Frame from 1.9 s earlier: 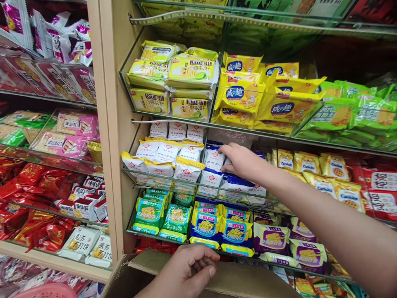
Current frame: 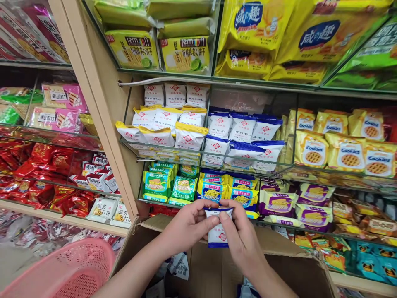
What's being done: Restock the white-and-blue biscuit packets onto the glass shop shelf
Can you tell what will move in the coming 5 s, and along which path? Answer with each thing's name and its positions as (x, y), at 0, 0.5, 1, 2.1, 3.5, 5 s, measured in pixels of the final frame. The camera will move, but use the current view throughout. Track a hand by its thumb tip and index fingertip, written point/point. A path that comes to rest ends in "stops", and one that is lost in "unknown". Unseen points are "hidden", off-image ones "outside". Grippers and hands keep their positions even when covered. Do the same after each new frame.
white-and-blue biscuit packet: (218, 228) (232, 227) (232, 236) (275, 118) (266, 133) (266, 133)
white-and-blue biscuit packet: (248, 289) (248, 289) (248, 289) (248, 289) (243, 280) (219, 246)
left hand: (219, 216)/(220, 209) (230, 238)/(222, 200) (224, 240)/(228, 214) (217, 220)/(220, 219) (220, 233)/(227, 232) (216, 238)/(224, 237)
right hand: (223, 214)/(220, 206) (243, 207)/(238, 215) (238, 219)/(241, 224) (286, 119)/(294, 88) (250, 288)/(239, 265) (234, 236)/(230, 232)

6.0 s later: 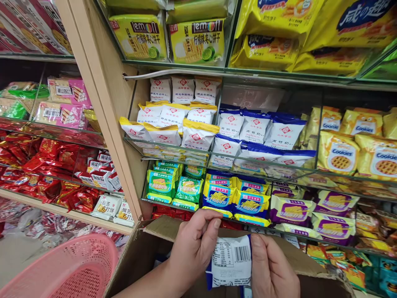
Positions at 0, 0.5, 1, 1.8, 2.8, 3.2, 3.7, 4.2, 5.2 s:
white-and-blue biscuit packet: (230, 262) (235, 256) (232, 245) (240, 227) (227, 135) (226, 137) (233, 133) (227, 141) (231, 142)
left hand: (216, 221)/(222, 220) (236, 263)/(231, 220) (219, 217)/(219, 199) (206, 214)/(207, 194) (220, 235)/(225, 222) (212, 209)/(232, 201) (218, 138)/(213, 144) (216, 129)/(214, 132) (218, 144)/(218, 145)
right hand: (253, 239)/(244, 246) (257, 235)/(249, 239) (241, 259)/(240, 248) (258, 223)/(260, 195) (236, 137)/(233, 121) (234, 133)/(237, 131) (236, 129)/(236, 129) (235, 136)/(231, 136) (256, 136)/(255, 141)

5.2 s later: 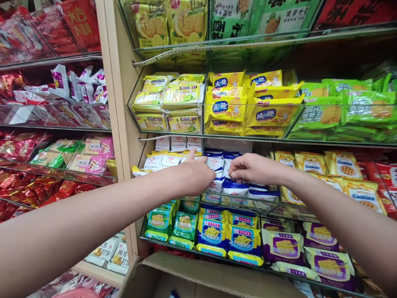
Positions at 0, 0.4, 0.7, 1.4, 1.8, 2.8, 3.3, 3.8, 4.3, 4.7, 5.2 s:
white-and-blue biscuit packet: hidden hidden hidden hidden hidden hidden outside outside outside (225, 285) (281, 223)
left hand: (205, 185)/(207, 185) (206, 179)/(210, 178) (205, 180)/(210, 180) (203, 179)/(202, 183) (212, 180)/(212, 181) (217, 245)/(225, 230) (218, 265)/(228, 250) outside outside (236, 297)/(231, 274) (215, 238)/(225, 230)
right hand: (232, 178)/(233, 181) (235, 179)/(234, 181) (235, 181)/(232, 180) (215, 181)/(214, 176) (232, 191)/(230, 191) (246, 198)/(240, 199) (233, 206)/(226, 202) unknown

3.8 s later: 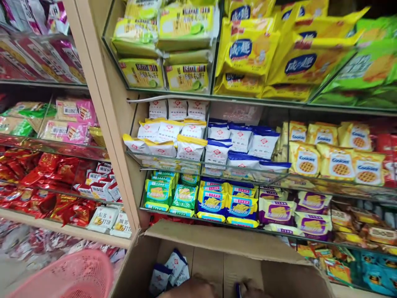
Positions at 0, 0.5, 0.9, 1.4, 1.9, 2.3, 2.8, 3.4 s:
white-and-blue biscuit packet: (232, 280) (223, 272) (232, 246) (302, 189) (253, 143) (276, 123) (250, 144) (249, 152)
left hand: outside outside/(232, 258) (240, 255)/(232, 235) (221, 206)/(231, 198) (234, 154)/(230, 157) (235, 146)/(232, 145) (230, 144)/(228, 143) (251, 146)/(250, 145)

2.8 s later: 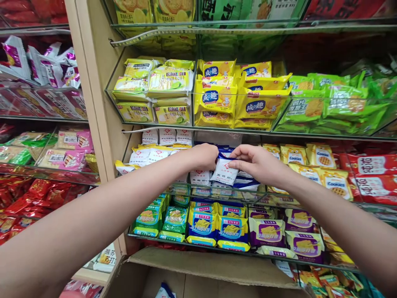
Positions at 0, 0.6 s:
left hand: (214, 168)/(214, 166) (230, 170)/(231, 168)
right hand: (228, 164)/(228, 162) (232, 176)/(232, 167)

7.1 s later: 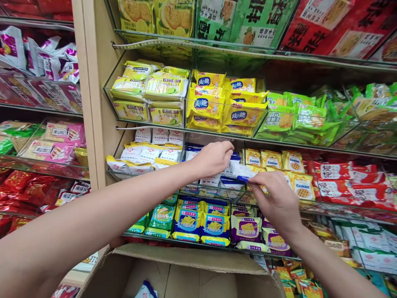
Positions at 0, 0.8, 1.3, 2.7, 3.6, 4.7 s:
white-and-blue biscuit packet: (241, 171) (252, 169) (243, 227) (239, 175) (232, 174) (230, 175)
left hand: (232, 153)/(235, 152) (252, 173)/(255, 156) (241, 215)/(235, 223) (223, 181)/(224, 176) (227, 169)/(222, 166) (219, 173)/(217, 172)
right hand: (253, 184)/(248, 182) (254, 180)/(264, 156) (257, 208)/(250, 210) (242, 174)/(240, 167) (234, 180)/(233, 178) (228, 176)/(227, 167)

